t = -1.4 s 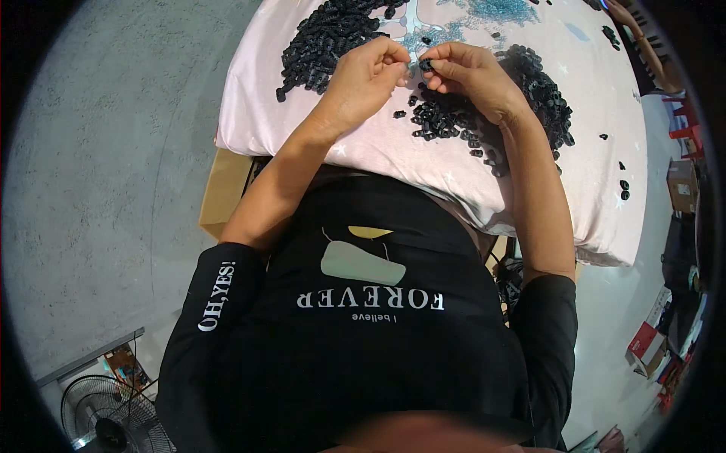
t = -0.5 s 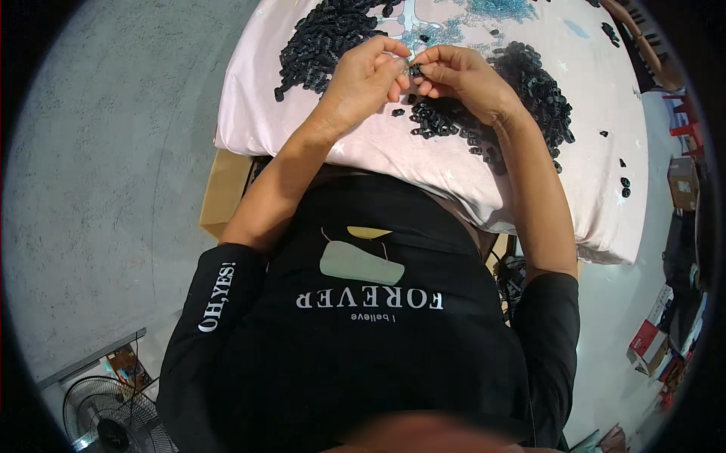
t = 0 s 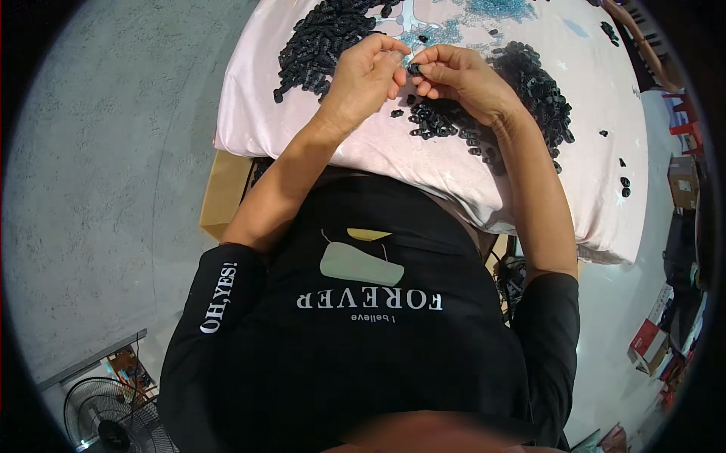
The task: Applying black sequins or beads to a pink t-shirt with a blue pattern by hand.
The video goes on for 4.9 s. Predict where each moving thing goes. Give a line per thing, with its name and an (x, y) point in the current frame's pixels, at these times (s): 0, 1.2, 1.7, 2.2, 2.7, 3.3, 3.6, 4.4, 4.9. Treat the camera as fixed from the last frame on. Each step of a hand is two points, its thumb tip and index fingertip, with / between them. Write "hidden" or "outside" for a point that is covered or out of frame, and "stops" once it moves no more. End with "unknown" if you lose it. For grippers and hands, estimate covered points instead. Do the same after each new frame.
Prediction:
small black plastic insert: (397, 113) (397, 113) (397, 113) (397, 113) (399, 113) (408, 67) stops
left hand: (402, 56)/(411, 56) (412, 68)/(411, 64) (389, 58)/(391, 52) (400, 78)/(404, 75) (394, 114)/(392, 107) (398, 72)/(401, 65) stops

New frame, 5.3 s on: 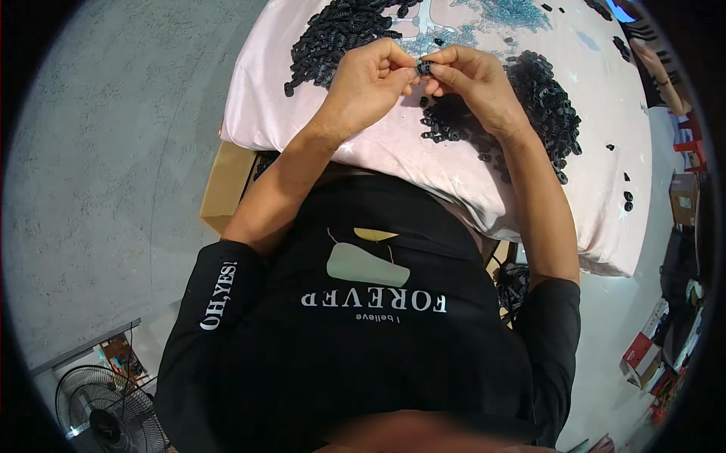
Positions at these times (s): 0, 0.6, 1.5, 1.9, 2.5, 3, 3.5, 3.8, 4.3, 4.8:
black oval plastic shell: (425, 68) (425, 65) (426, 65) (422, 68) (424, 67) (427, 69) (423, 79) (420, 76) (342, 18) hidden
left hand: (412, 73)/(412, 69) (415, 73)/(413, 65) (410, 71)/(415, 60) (407, 72)/(409, 66) (411, 73)/(411, 66) (422, 79)/(433, 55) (423, 92)/(430, 76) (417, 83)/(420, 71) (354, 25)/(348, 10) (426, 80)/(430, 75)
right hand: (432, 66)/(420, 63) (433, 64)/(420, 60) (435, 64)/(423, 59) (430, 67)/(420, 63) (430, 66)/(420, 63) (435, 66)/(423, 59) (428, 76)/(416, 59) (428, 74)/(417, 64) (485, 36)/(482, 33) (484, 36)/(479, 32)

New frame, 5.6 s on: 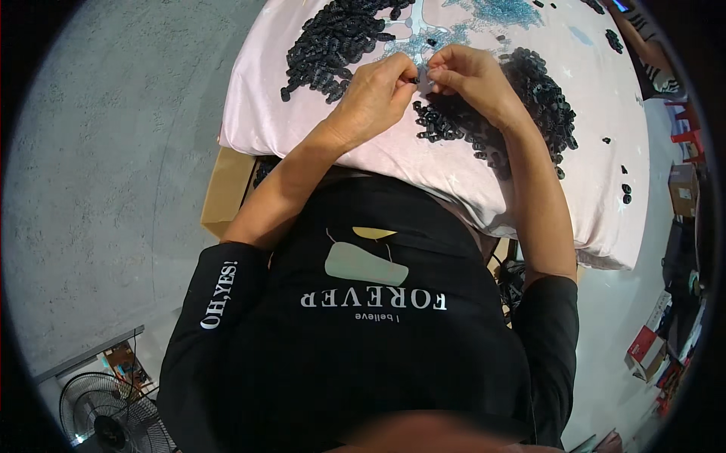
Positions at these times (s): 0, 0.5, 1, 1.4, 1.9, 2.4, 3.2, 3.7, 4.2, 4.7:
left hand: (413, 86)/(411, 76) (405, 84)/(407, 79) (428, 61)/(433, 58) (440, 64)/(446, 60) (440, 65)/(439, 63) (471, 81)/(481, 79) (469, 106)/(476, 94) (476, 111)/(479, 101) (464, 98)/(470, 86) (428, 75)/(433, 64)
right hand: (432, 71)/(430, 69) (476, 40)/(468, 34) (486, 36)/(476, 26) (495, 34)/(485, 24) (501, 33)/(491, 21) (504, 30)/(495, 20) (510, 29)/(503, 20) (501, 28)/(497, 19) (487, 32)/(480, 26) (439, 65)/(436, 65)

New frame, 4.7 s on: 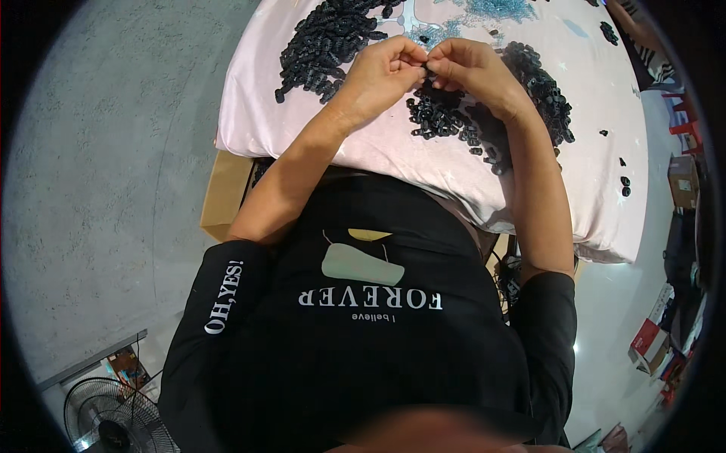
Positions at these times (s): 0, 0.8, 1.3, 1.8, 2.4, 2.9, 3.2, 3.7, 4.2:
black oval plastic shell: hidden hidden hidden hidden hidden (410, 76) (419, 67) (433, 54) (437, 51)
left hand: (421, 73)/(425, 62) (407, 72)/(410, 62) (410, 71)/(409, 65) (411, 82)/(413, 77) (406, 82)/(409, 76) (407, 77)/(412, 63) (417, 70)/(415, 57) (384, 71)/(388, 66) (375, 85)/(375, 87)
right hand: (432, 62)/(429, 63) (447, 54)/(441, 54) (439, 59)/(435, 57) (440, 58)/(436, 55) (437, 59)/(433, 56) (432, 64)/(429, 62) (421, 68)/(421, 66) (435, 53)/(428, 49) (441, 46)/(432, 42)

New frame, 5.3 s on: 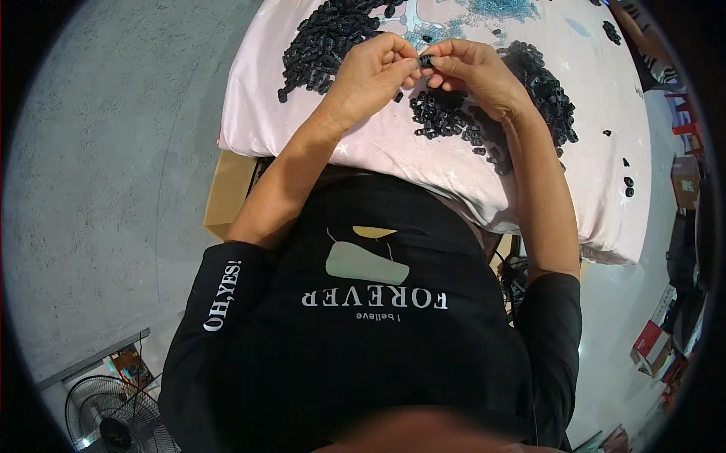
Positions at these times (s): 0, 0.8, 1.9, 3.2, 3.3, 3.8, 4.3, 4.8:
black oval plastic shell: (427, 61) (426, 61) (418, 69) (419, 67) (418, 67) (416, 76) (358, 43) hidden
small black plastic insert: (398, 97) (403, 96) (412, 70) hidden hidden hidden hidden hidden
left hand: (415, 61)/(416, 61) (398, 99)/(394, 91) (407, 74)/(406, 70) (413, 84)/(417, 62) (413, 86)/(419, 63) (420, 93)/(424, 69) (366, 54)/(359, 39) (373, 50)/(374, 40)
right hand: (433, 59)/(424, 58) (432, 57)/(425, 57) (421, 66)/(415, 66) (423, 57)/(411, 51) (423, 58)/(410, 50) (419, 68)/(406, 55) (450, 42)/(439, 35) (476, 35)/(469, 28)

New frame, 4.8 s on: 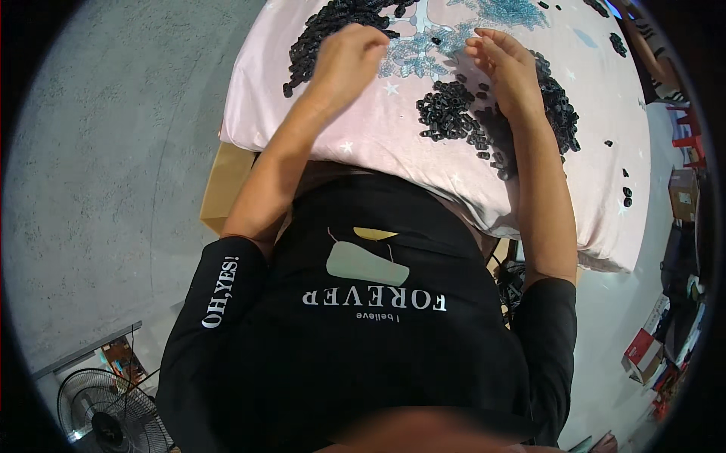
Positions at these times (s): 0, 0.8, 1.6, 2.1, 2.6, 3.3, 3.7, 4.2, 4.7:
left hand: (380, 49)/(382, 39) (455, 75)/(457, 72) (410, 67)/(414, 62) (409, 79)/(414, 73) (406, 90)/(407, 85) (409, 88)/(409, 87) (410, 90)/(410, 87) (409, 92)/(409, 89) (417, 98)/(416, 94)
right hand: (484, 39)/(477, 32) (486, 36)/(480, 28) (488, 36)/(479, 28) (479, 42)/(472, 34) (474, 41)/(466, 34) (478, 39)/(468, 31) (466, 55)/(464, 39) (538, 42)/(539, 34) (505, 56)/(512, 50)

